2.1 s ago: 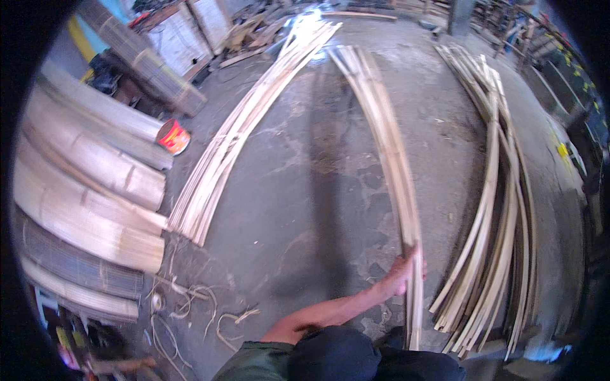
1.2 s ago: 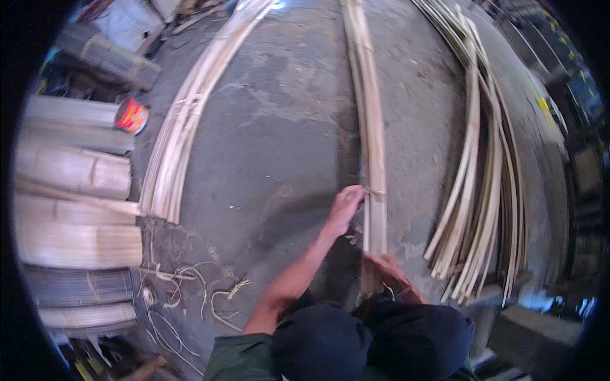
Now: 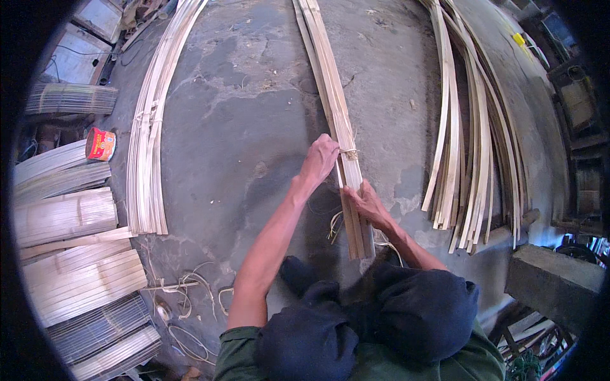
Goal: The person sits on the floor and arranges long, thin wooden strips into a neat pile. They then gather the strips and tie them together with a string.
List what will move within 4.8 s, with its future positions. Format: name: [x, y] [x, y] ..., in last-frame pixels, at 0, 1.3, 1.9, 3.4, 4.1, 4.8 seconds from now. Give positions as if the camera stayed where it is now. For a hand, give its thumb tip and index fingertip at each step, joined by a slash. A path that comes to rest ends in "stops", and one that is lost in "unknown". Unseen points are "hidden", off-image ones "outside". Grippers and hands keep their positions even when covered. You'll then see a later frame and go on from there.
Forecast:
bundle of long bamboo strips: [335, 110] [339, 117] [335, 112] [333, 121] [332, 114] [340, 121]
thin bamboo tie string: [348, 152] [350, 161] [347, 162] [338, 159] [334, 162] [342, 170]
left hand: [339, 152]/[338, 147] [339, 157]/[337, 156] [336, 159]/[331, 157] [326, 142]/[335, 150] [328, 165]/[312, 151] [342, 174]/[337, 187]
right hand: [347, 189]/[356, 187] [347, 199]/[360, 197] [345, 203]/[358, 200] [342, 203]/[353, 198] [344, 204]/[351, 198] [351, 202]/[358, 199]

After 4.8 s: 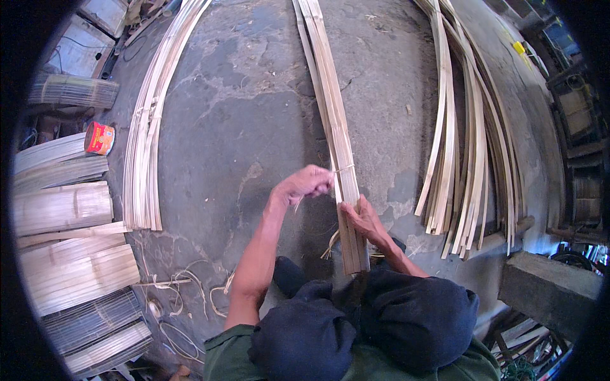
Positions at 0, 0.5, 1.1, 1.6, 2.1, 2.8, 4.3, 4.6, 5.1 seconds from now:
bundle of long bamboo strips: [335, 124] [334, 127] [334, 123] [334, 123] [331, 128] [343, 133] [314, 69] [326, 78] [341, 55]
thin bamboo tie string: [335, 171] [334, 178] [339, 143] [333, 146] [343, 166] [297, 123] [198, 175] stops
left hand: [335, 176]/[330, 188] [333, 202]/[327, 206] [342, 163]/[336, 143] [325, 144]/[326, 150] [344, 164]/[334, 169] [284, 127]/[281, 140] [299, 139]/[303, 151] [189, 154]/[180, 167] [319, 130]/[325, 136]
right hand: [344, 204]/[351, 201] [345, 204]/[349, 199] [344, 204]/[351, 198] [339, 207]/[348, 201] [334, 208]/[348, 202] [346, 205]/[358, 199] [329, 211]/[319, 210] [328, 210]/[319, 207] [314, 213]/[314, 203]

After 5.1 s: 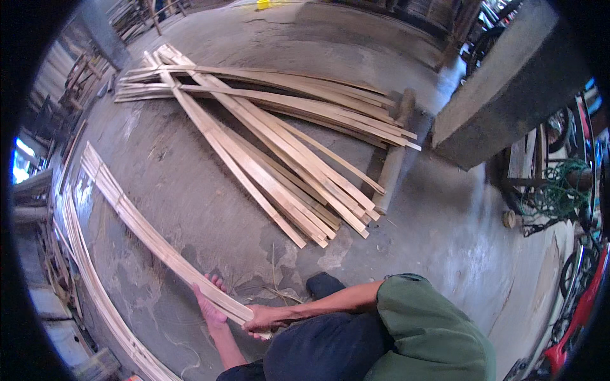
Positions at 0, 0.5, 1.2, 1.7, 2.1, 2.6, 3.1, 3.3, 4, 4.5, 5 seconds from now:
bundle of long bamboo strips: [148, 236] [156, 230] [162, 248] [148, 303] [164, 320] [171, 375] outside outside hidden hidden hidden
left hand: [194, 283]/[205, 274] [223, 280]/[226, 278] [216, 269]/[222, 274] [234, 373]/[226, 376] outside [240, 368]/[221, 380] unknown
right hand: [242, 328]/[239, 321] [272, 300]/[271, 298] [247, 303]/[246, 302] [188, 291]/[181, 275] [168, 321]/[178, 336] outside unknown

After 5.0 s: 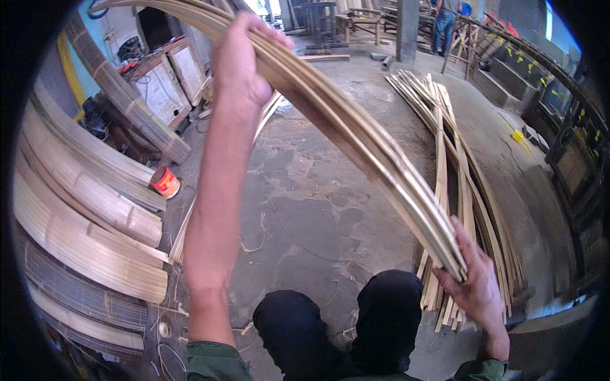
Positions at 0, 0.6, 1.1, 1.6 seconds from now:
bundle of long bamboo strips: [305, 86] [384, 198] [377, 202] [376, 204]
left hand: [262, 18]/[261, 30] [380, 165]/[377, 165] [384, 205]/[366, 207] [385, 244]/[393, 248]
right hand: [441, 272]/[456, 217] [402, 307]/[403, 292] [395, 305]/[386, 305] [386, 215]/[391, 212]

